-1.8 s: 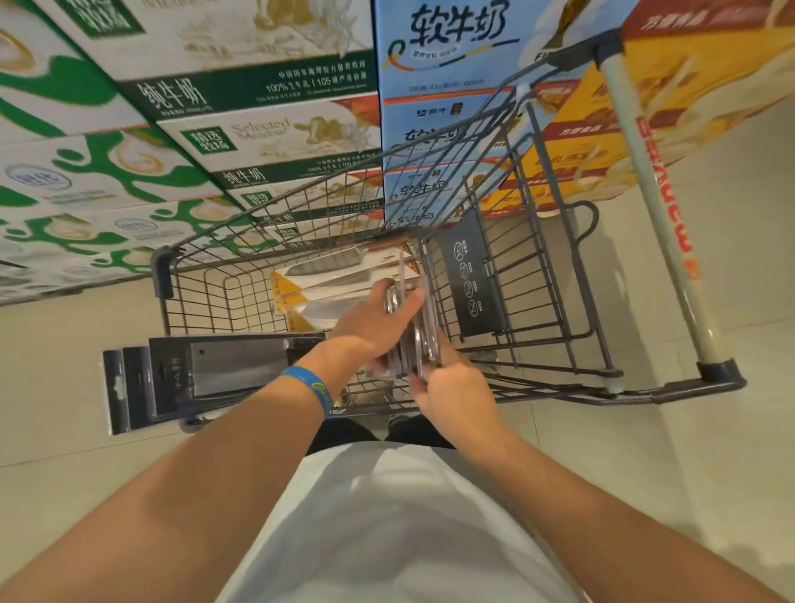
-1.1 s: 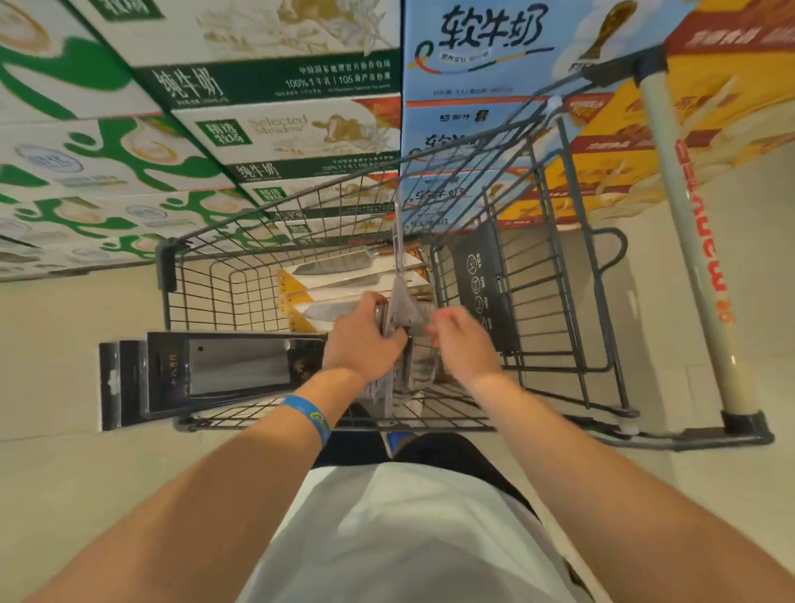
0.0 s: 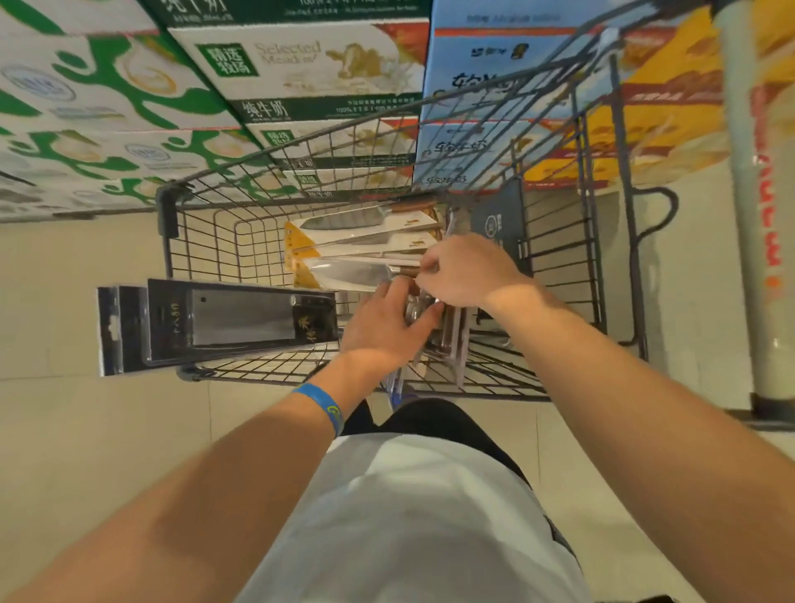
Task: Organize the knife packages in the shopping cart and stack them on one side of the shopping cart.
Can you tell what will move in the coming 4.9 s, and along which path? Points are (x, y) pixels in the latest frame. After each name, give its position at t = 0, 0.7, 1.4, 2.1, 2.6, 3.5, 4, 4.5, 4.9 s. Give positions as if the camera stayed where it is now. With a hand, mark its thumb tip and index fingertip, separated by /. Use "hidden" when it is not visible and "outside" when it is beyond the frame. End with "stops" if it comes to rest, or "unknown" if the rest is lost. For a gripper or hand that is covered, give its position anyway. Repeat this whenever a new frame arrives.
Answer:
stack of black knife packages: (437, 333) (436, 341) (438, 339) (475, 329) (463, 328) (421, 323) stops
yellow and white packaged knife: (356, 272) (356, 272) (356, 272) (356, 272) (356, 272) (356, 272) (347, 261) (344, 249) (355, 253)
left hand: (439, 305)/(417, 294) (446, 286)/(434, 260) (475, 311)/(456, 281) (468, 277)/(478, 275) (445, 258)/(452, 260) (346, 276)/(350, 278) (349, 255)/(356, 267) (335, 239)/(349, 249) (349, 246)/(355, 256)
right hand: (421, 276)/(423, 280) (440, 309)/(458, 308) (457, 344)/(463, 319) (570, 350)/(571, 342) (554, 340)/(545, 320) (363, 276)/(369, 270) (382, 248)/(378, 207) (402, 232)/(412, 220) (397, 253)/(408, 251)

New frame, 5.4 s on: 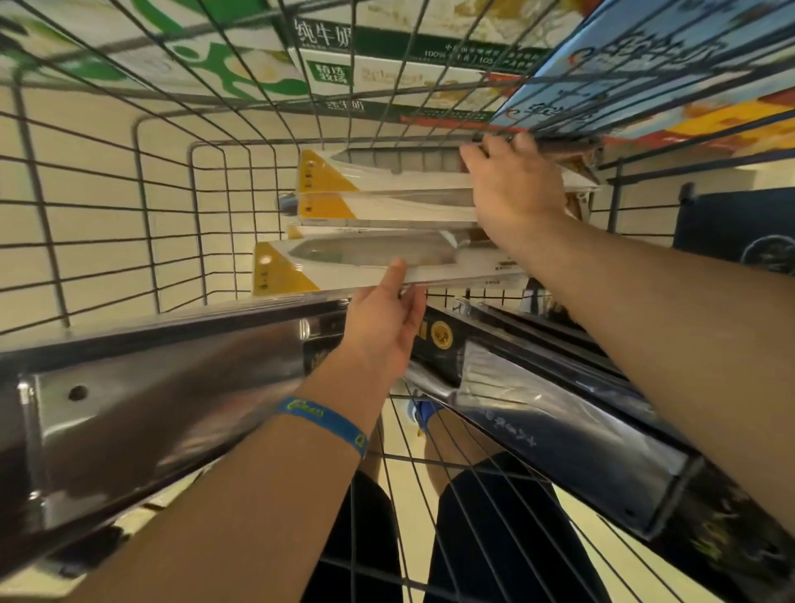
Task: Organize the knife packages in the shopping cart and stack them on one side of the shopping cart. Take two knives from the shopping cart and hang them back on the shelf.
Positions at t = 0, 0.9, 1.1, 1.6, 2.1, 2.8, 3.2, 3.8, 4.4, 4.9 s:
yellow and white packaged knife: (397, 264) (313, 244) (174, 284) hidden hidden hidden hidden hidden hidden hidden
yellow and white packaged knife: (441, 168) (350, 178) (254, 179) hidden hidden hidden hidden hidden hidden hidden
left hand: (404, 263)/(398, 270) (317, 237)/(352, 229) (205, 239)/(325, 205) unknown
right hand: (498, 165)/(481, 139) (423, 194)/(419, 153) (342, 283)/(315, 143) unknown

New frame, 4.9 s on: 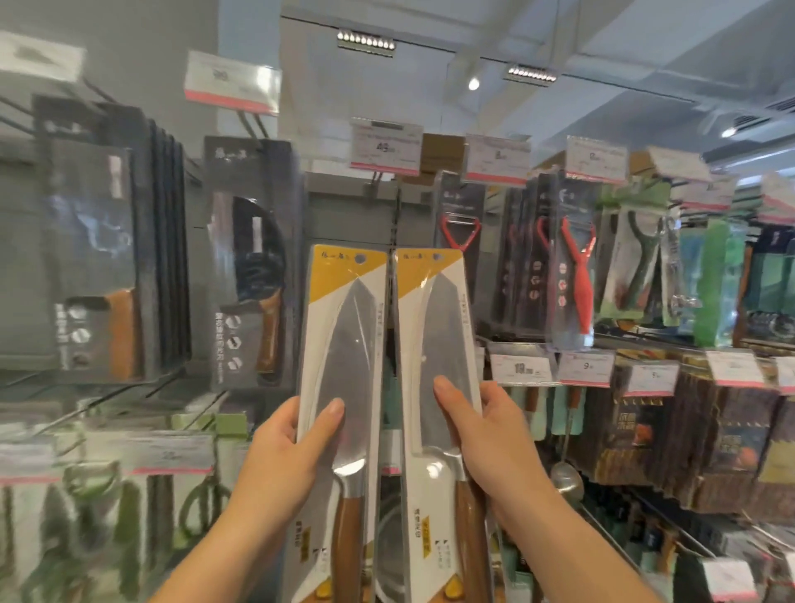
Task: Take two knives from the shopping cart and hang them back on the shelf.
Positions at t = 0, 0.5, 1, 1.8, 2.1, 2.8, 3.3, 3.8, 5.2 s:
yellow and white packaged knife: (338, 429) (337, 384) (336, 351) (358, 301) (352, 297) (353, 300) (354, 306) (356, 305) (341, 290)
yellow and white packaged knife: (441, 425) (457, 368) (484, 320) (486, 278) (479, 273) (479, 272) (472, 276) (465, 274) (454, 274)
left hand: (339, 402)/(345, 398) (335, 338)/(333, 377) (330, 287)/(323, 334) (354, 235)/(342, 289) (350, 231)/(350, 280) (351, 236)/(355, 282) (361, 247)/(355, 292) (355, 240)/(348, 286) (332, 237)/(325, 284)
right hand: (441, 378)/(447, 382) (452, 292)/(461, 308) (464, 240)/(478, 253) (461, 193)/(477, 206) (456, 184)/(473, 192) (453, 185)/(471, 193) (454, 184)/(471, 194) (458, 185)/(469, 210) (455, 192)/(461, 228)

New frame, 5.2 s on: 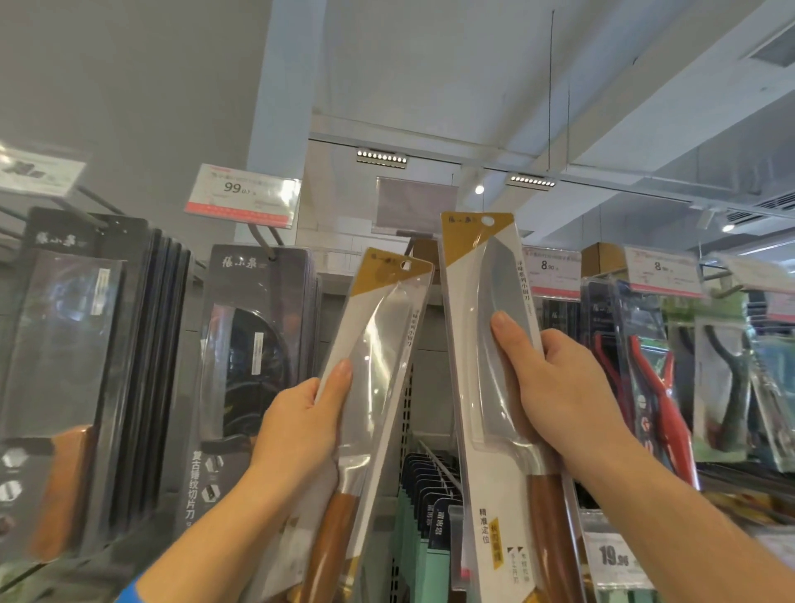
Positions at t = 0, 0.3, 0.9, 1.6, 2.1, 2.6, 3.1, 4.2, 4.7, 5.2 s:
yellow and white packaged knife: (354, 429) (355, 426) (371, 434) (394, 427) (379, 411) (365, 419) (384, 421) (346, 417) stops
yellow and white packaged knife: (507, 416) (490, 414) (481, 423) (491, 435) (500, 436) (516, 434) (485, 432) (415, 447) (416, 440) (414, 441)
left hand: (346, 362)/(334, 415) (349, 365)/(333, 416) (370, 367)/(361, 419) (370, 367)/(396, 414) (364, 342)/(369, 399) (354, 348)/(349, 411) (378, 352)/(349, 348) (411, 212)/(395, 205) (406, 212)/(399, 239) (407, 219)/(404, 231)
right hand: (504, 313)/(508, 353) (488, 314)/(487, 352) (479, 322)/(478, 364) (487, 329)/(489, 380) (496, 336)/(503, 385) (515, 340)/(524, 394) (485, 331)/(487, 380) (412, 357)/(420, 402) (413, 356)/(425, 402) (416, 350)/(422, 391)

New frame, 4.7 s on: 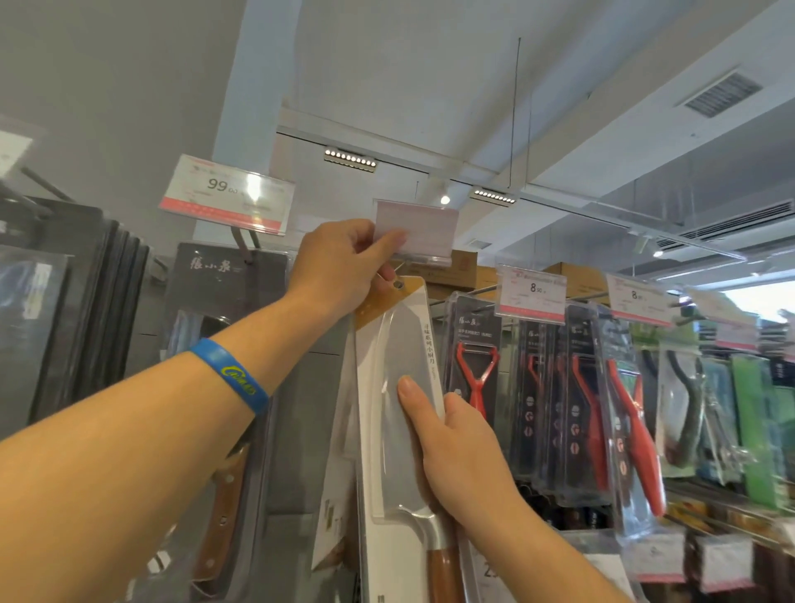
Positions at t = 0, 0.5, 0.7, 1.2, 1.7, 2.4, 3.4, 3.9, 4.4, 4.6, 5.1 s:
yellow and white packaged knife: (407, 466) (405, 468) (410, 468) (417, 474) (409, 473) (418, 474) (410, 470) (420, 474) (451, 464) (434, 468) (375, 457)
left hand: (403, 225)/(393, 252) (404, 233)/(399, 244) (403, 235)/(399, 247) (396, 234)/(395, 244) (392, 241)/(390, 248) (388, 235)/(389, 240) (388, 231)/(390, 238) (396, 233)/(396, 228) (396, 234)/(399, 223) (398, 233)/(398, 226) (387, 244)/(393, 241)
right hand: (408, 378)/(414, 424) (411, 371)/(412, 413) (418, 371)/(417, 410) (426, 369)/(414, 405) (409, 367)/(407, 411) (406, 353)/(408, 405) (404, 353)/(401, 414) (417, 356)/(408, 408) (435, 351)/(430, 402) (424, 355)/(424, 410) (377, 366)/(382, 399)

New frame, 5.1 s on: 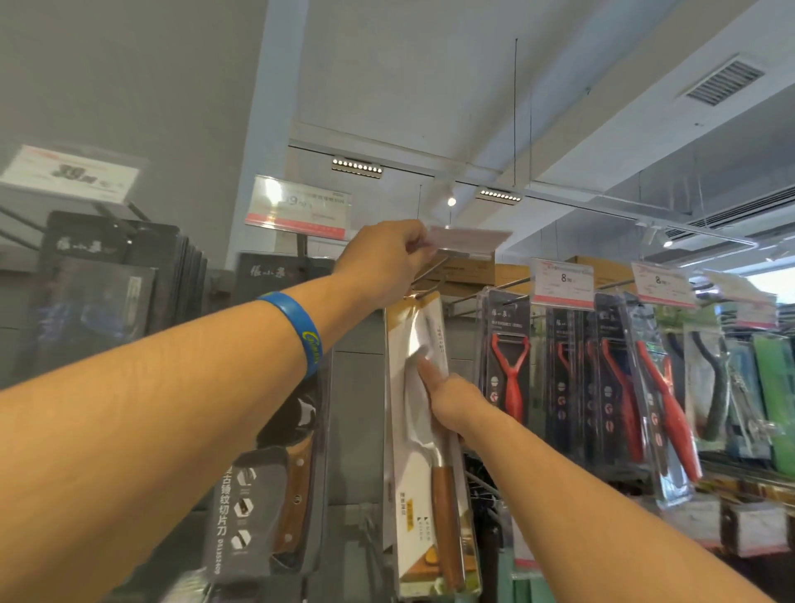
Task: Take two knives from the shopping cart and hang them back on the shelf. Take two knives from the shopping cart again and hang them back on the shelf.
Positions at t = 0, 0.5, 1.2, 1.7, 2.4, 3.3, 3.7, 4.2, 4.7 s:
yellow and white packaged knife: (425, 441) (402, 421) hidden hidden hidden hidden hidden hidden hidden
left hand: (431, 245)/(435, 242) (418, 369)/(426, 367) unknown
right hand: (420, 358)/(424, 389) (481, 397)/(475, 423) unknown

